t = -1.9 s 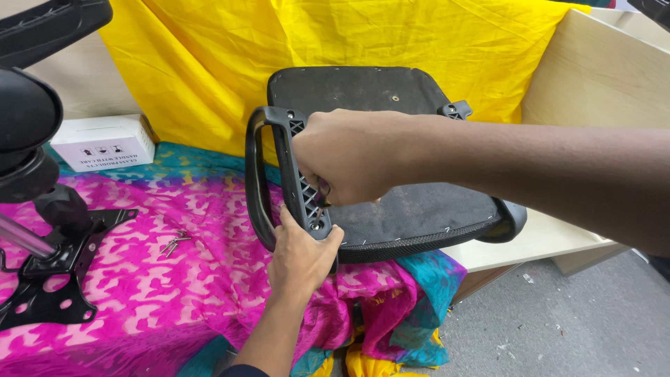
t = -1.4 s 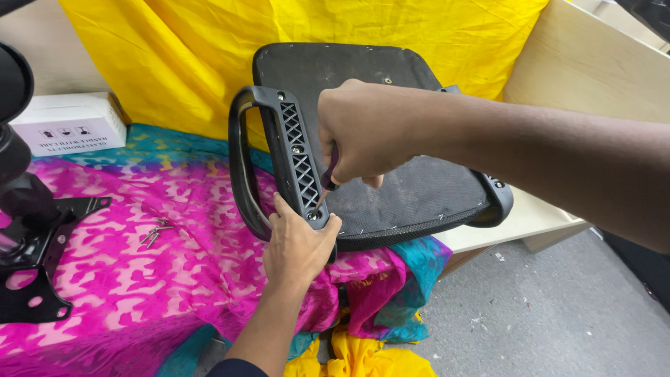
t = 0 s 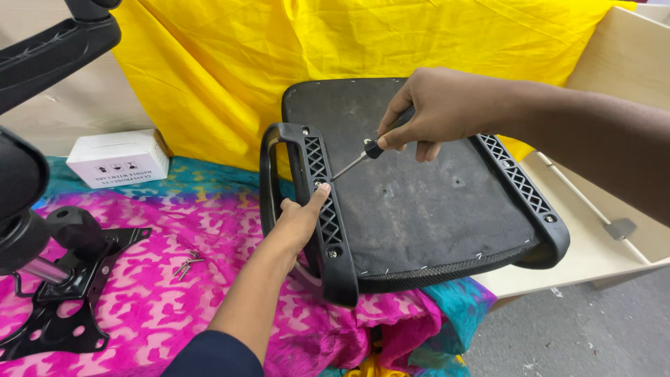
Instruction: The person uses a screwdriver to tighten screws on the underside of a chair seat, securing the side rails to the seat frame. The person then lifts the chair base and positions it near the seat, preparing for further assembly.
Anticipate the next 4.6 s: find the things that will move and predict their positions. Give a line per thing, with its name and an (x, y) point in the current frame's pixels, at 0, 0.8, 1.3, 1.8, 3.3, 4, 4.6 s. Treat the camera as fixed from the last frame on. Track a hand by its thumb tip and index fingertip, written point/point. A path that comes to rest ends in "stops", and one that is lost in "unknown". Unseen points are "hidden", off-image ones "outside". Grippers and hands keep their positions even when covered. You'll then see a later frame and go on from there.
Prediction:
black-handled screwdriver: (375, 148) (361, 146) (367, 144) (374, 145) (339, 130) stops
left hand: (325, 190)/(286, 207) (331, 186)/(322, 199) (332, 186)/(304, 173) (331, 186)/(315, 178) (342, 187)/(323, 208) stops
right hand: (380, 145)/(387, 143) (364, 139)/(381, 141) (369, 126)/(393, 142) (385, 119)/(397, 140) (334, 114)/(330, 104) (335, 100)/(337, 84) (334, 104)/(339, 96)

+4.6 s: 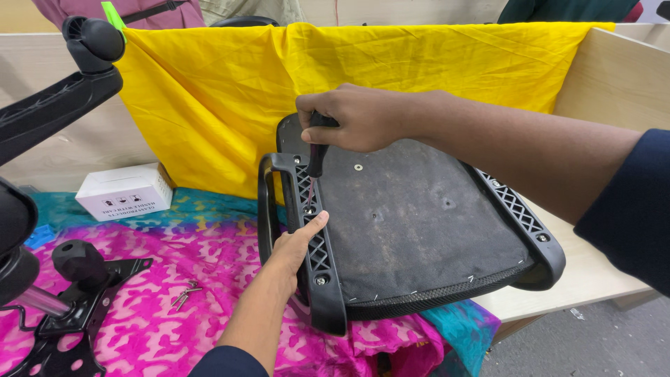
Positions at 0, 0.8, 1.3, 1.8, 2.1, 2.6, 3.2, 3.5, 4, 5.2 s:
black-handled screwdriver: (316, 160) (315, 161) (307, 159) (306, 158) (309, 157) (311, 155) (318, 155) (313, 156) (317, 156) (330, 160)
right hand: (309, 140)/(315, 132) (305, 151)/(302, 135) (294, 150)/(293, 131) (290, 144)/(299, 134) (294, 142)/(302, 127) (296, 136)/(304, 114) (305, 139)/(305, 128) (291, 129)/(314, 124) (302, 137)/(314, 126) (326, 149)/(332, 140)

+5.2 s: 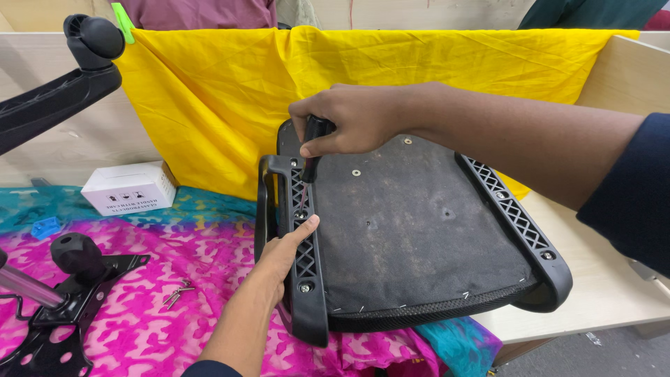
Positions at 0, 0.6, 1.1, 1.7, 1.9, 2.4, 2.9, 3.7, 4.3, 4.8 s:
black-handled screwdriver: (311, 165) (298, 164) (305, 163) (289, 165) (291, 162) (287, 159) (299, 158) (298, 159) (299, 169) (309, 158)
right hand: (306, 155)/(314, 145) (289, 154)/(283, 129) (293, 149)/(304, 135) (277, 153)/(276, 140) (274, 146)/(288, 134) (266, 144)/(265, 127) (292, 144)/(294, 136) (289, 142)/(293, 129) (288, 160)/(306, 152) (292, 131)/(325, 120)

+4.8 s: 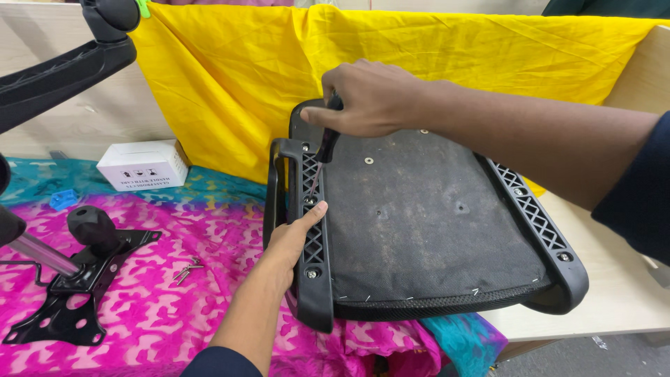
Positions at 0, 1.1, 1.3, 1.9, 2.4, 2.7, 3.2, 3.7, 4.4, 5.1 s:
black-handled screwdriver: (327, 147) (308, 156) (309, 155) (331, 158) (332, 160) (331, 170) (327, 157) (314, 162) (311, 173) (305, 169)
left hand: (324, 207)/(311, 230) (324, 206)/(319, 228) (324, 206)/(315, 230) (326, 207)/(317, 227) (322, 208)/(304, 229) (321, 207)/(307, 226) (317, 204)/(292, 190) (311, 199)/(303, 201) (315, 197)/(302, 206) (316, 198)/(278, 190)
right hand: (310, 117)/(345, 108) (292, 149)/(312, 127) (300, 151)/(319, 131) (338, 168)/(337, 154) (335, 165)/(345, 148) (336, 167)/(367, 157) (339, 161)/(341, 144) (328, 165)/(326, 151) (320, 174)/(338, 150) (323, 165)/(314, 155)

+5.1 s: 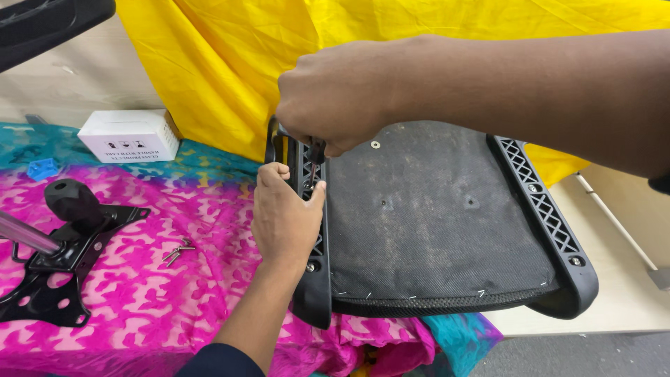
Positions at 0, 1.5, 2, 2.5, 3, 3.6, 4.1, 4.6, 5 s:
black-handled screwdriver: (317, 153) (345, 163) (342, 85) (327, 96) (326, 99) (324, 95) (319, 87) (315, 86) (306, 73)
left hand: (323, 184)/(283, 173) (336, 199)/(280, 175) (315, 154)/(287, 174) (306, 131)/(302, 161) (303, 125)/(315, 147) (302, 126)/(304, 157) stops
right hand: (337, 150)/(328, 138) (349, 157)/(366, 148) (347, 76)/(363, 79) (328, 91)/(340, 90) (328, 96)/(343, 94) (324, 93)/(339, 90) (317, 83)/(336, 82) (312, 76)/(315, 60) (298, 46)/(297, 40)

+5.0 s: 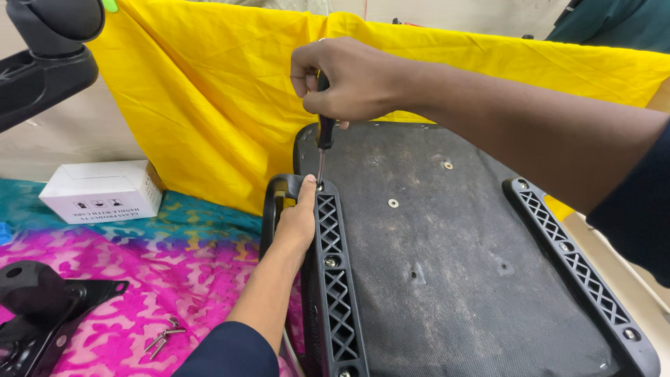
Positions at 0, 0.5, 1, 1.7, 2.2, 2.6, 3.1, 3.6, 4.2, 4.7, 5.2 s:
black-handled screwdriver: (325, 132) (321, 129) (331, 131) (330, 130) (337, 130) (348, 131) (324, 137) (334, 146) (336, 144) (330, 151) (332, 157)
left hand: (310, 178)/(306, 214) (310, 178)/(305, 215) (308, 178)/(303, 214) (309, 179)/(305, 215) (309, 179)/(303, 214) (309, 178)/(310, 213) (332, 201)/(339, 221) (330, 202)/(327, 211) stops
right hand: (315, 101)/(313, 94) (310, 101)/(312, 88) (327, 107)/(338, 83) (321, 104)/(345, 92) (333, 104)/(349, 93) (345, 118)/(366, 103) (338, 148)/(332, 129) (348, 156)/(353, 136) (349, 149)/(370, 132) (332, 160)/(372, 129) (350, 154)/(356, 137)

